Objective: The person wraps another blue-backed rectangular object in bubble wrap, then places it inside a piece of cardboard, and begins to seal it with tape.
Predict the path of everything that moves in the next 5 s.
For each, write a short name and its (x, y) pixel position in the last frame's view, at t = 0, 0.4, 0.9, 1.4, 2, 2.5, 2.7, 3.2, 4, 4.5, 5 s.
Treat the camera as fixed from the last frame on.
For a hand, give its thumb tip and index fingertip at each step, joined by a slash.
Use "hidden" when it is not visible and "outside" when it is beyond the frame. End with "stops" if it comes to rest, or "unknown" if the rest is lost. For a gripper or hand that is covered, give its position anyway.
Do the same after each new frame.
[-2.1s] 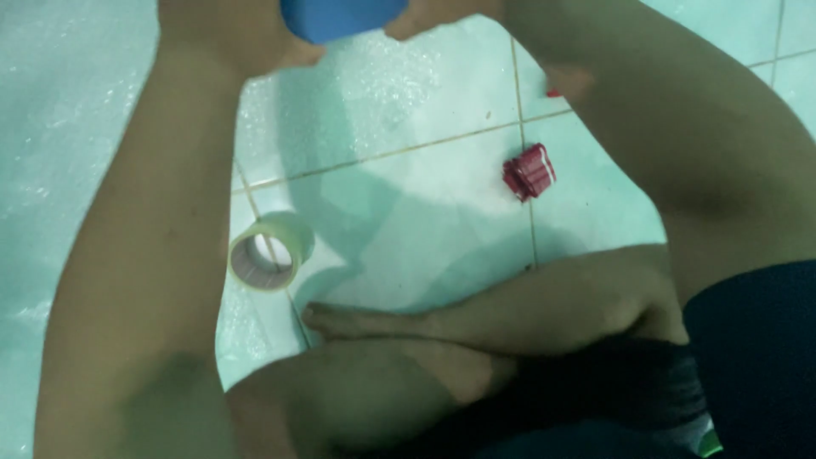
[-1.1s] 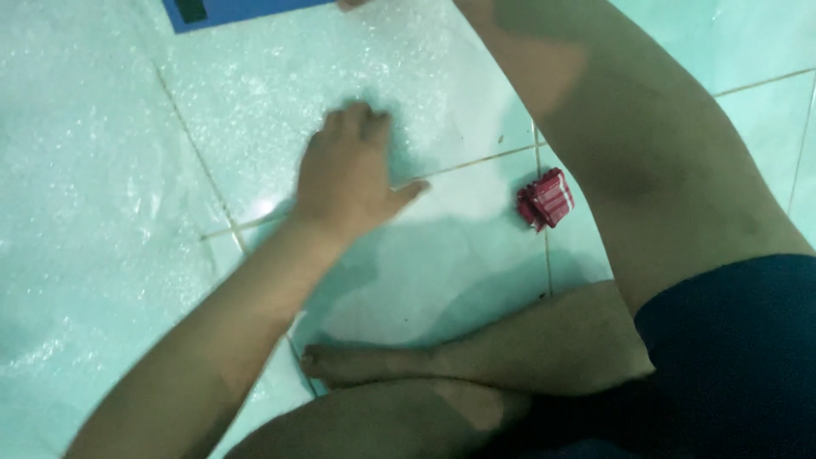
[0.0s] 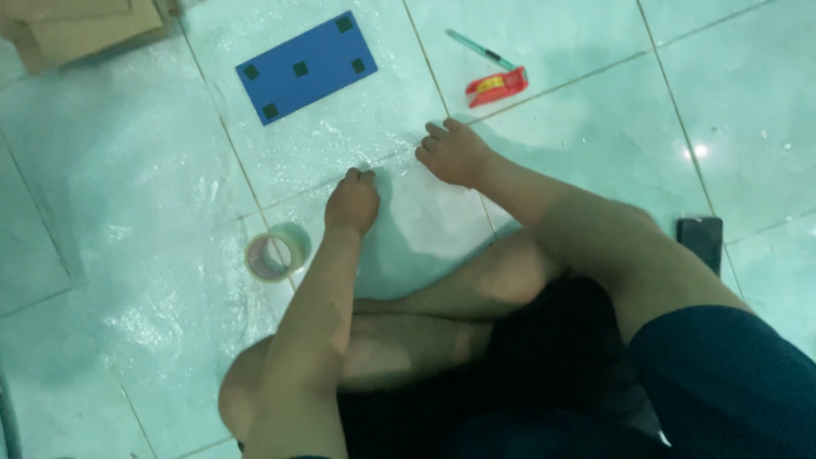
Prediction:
clear bubble wrap sheet: (344, 134) (339, 149) (325, 138) (262, 182) stops
red tape dispenser: (496, 87) (496, 87) (496, 87) (496, 87) (406, 82) (282, 131) (282, 137) (300, 138) (288, 131) (295, 131) (298, 130)
left hand: (360, 187)/(369, 181) (366, 202)/(370, 185) (335, 203)/(341, 210) (285, 134)/(289, 123) (354, 178)/(343, 142) (357, 160)/(286, 103) (368, 164)/(316, 120) (371, 173)/(336, 130) (363, 163)/(310, 106) (365, 168)/(308, 111) (353, 162)/(307, 116)
right hand: (435, 157)/(431, 154) (443, 162)/(429, 149) (451, 143)/(433, 111) (419, 80)/(418, 42) (438, 91)/(438, 84) (333, 170)/(349, 140) (353, 159)/(357, 161) (360, 169)/(366, 181) (359, 171)/(360, 182) (361, 168)/(362, 175) (365, 166)/(366, 168)

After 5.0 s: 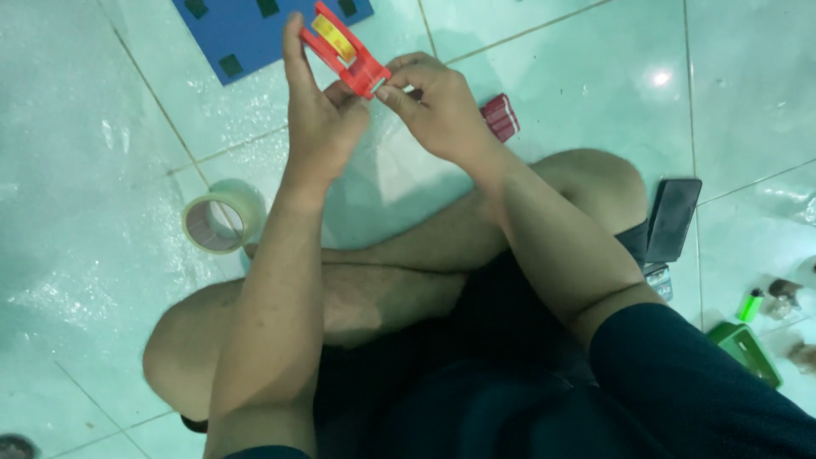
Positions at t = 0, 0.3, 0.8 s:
red tape dispenser: (344, 52) (338, 54) (328, 51)
right hand: (378, 90)/(378, 93) (372, 99)/(372, 109) (385, 90)/(389, 67)

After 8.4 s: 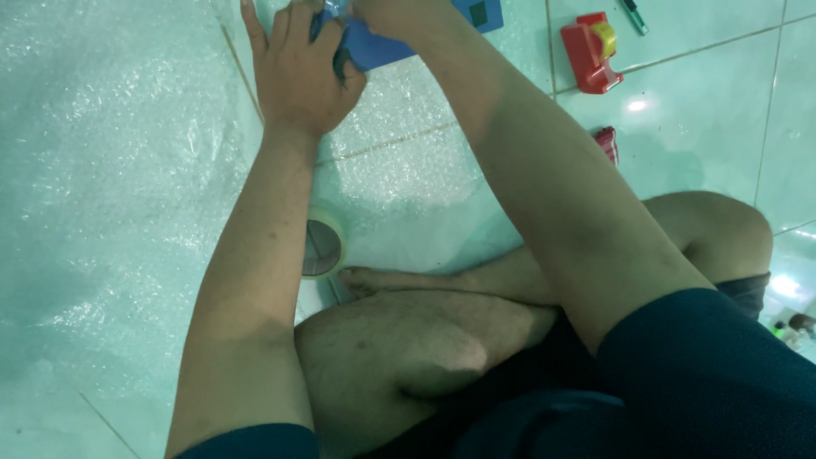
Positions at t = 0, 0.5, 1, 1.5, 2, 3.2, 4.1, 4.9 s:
blue-backed rectangular mirror: (383, 41) (438, 55) (568, 116) stops
clear bubble wrap sheet: (389, 134) (409, 143) (394, 173) stops
red tape dispenser: (592, 52) (592, 52) (565, 51) (482, 145) (449, 144) (438, 136) (432, 131) (565, 78)
left hand: (348, 54)/(341, 37) (343, 72)/(340, 41) (364, 84)/(341, 33) (507, 185)/(429, 105) (471, 176)/(425, 110) (438, 176)/(397, 92) (467, 151)/(396, 82) (432, 73)/(402, 7)

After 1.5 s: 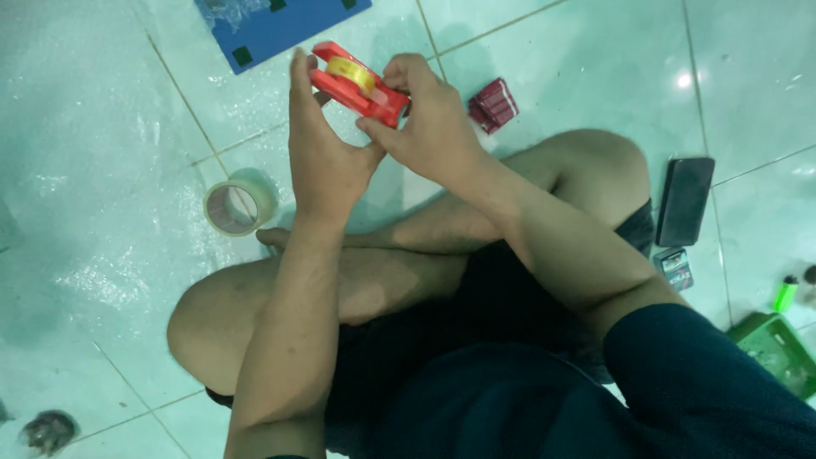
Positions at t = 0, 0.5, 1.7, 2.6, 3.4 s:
red tape dispenser: (360, 85) (343, 93) (329, 86) (327, 84) (477, 31)
left hand: (395, 121)/(300, 54) (380, 124)/(313, 65) (349, 127)/(295, 56) (356, 96)/(294, 47) (357, 48)/outside
right hand: (361, 127)/(386, 75) (367, 109)/(371, 123) (361, 105)/(372, 122) (359, 111)/(361, 119) (484, 62)/(503, 7)

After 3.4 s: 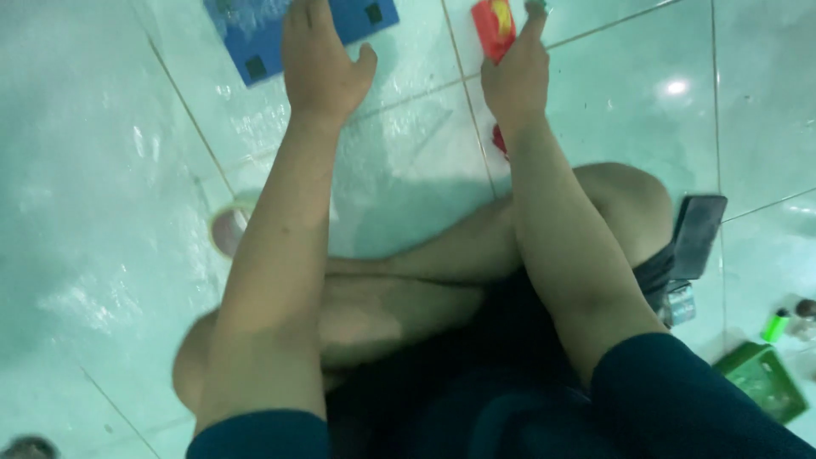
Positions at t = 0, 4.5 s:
blue-backed rectangular mirror: (281, 26) outside
clear bubble wrap sheet: (370, 108) (325, 74)
red tape dispenser: (495, 28) outside
left hand: (372, 37)/outside (407, 159)/(405, 94)
right hand: (499, 60)/(522, 6) outside

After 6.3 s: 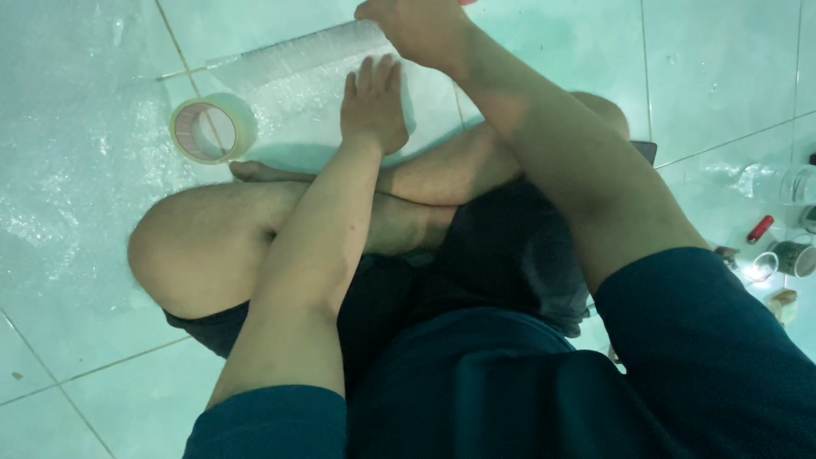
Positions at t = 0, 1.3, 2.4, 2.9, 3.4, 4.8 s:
blue-backed rectangular mirror: (325, 43) (348, 113) (343, 50) (345, 60) (349, 62) (326, 53)
clear bubble wrap sheet: (306, 83) (330, 119) (337, 53) (345, 64) (352, 69) (269, 80)
red tape dispenser: outside outside outside outside hidden (337, 22)
left hand: (392, 121)/(395, 64) (416, 154)/(414, 167) (308, 74)/(321, 69) (356, 102)/(329, 91) (366, 75)/(339, 38) (356, 60)/outside
right hand: (393, 11)/(364, 6) (389, 120)/(359, 57) (383, 35)/(371, 52) (386, 38)/(397, 6) (434, 23)/(446, 13) (366, 55)/(378, 71)

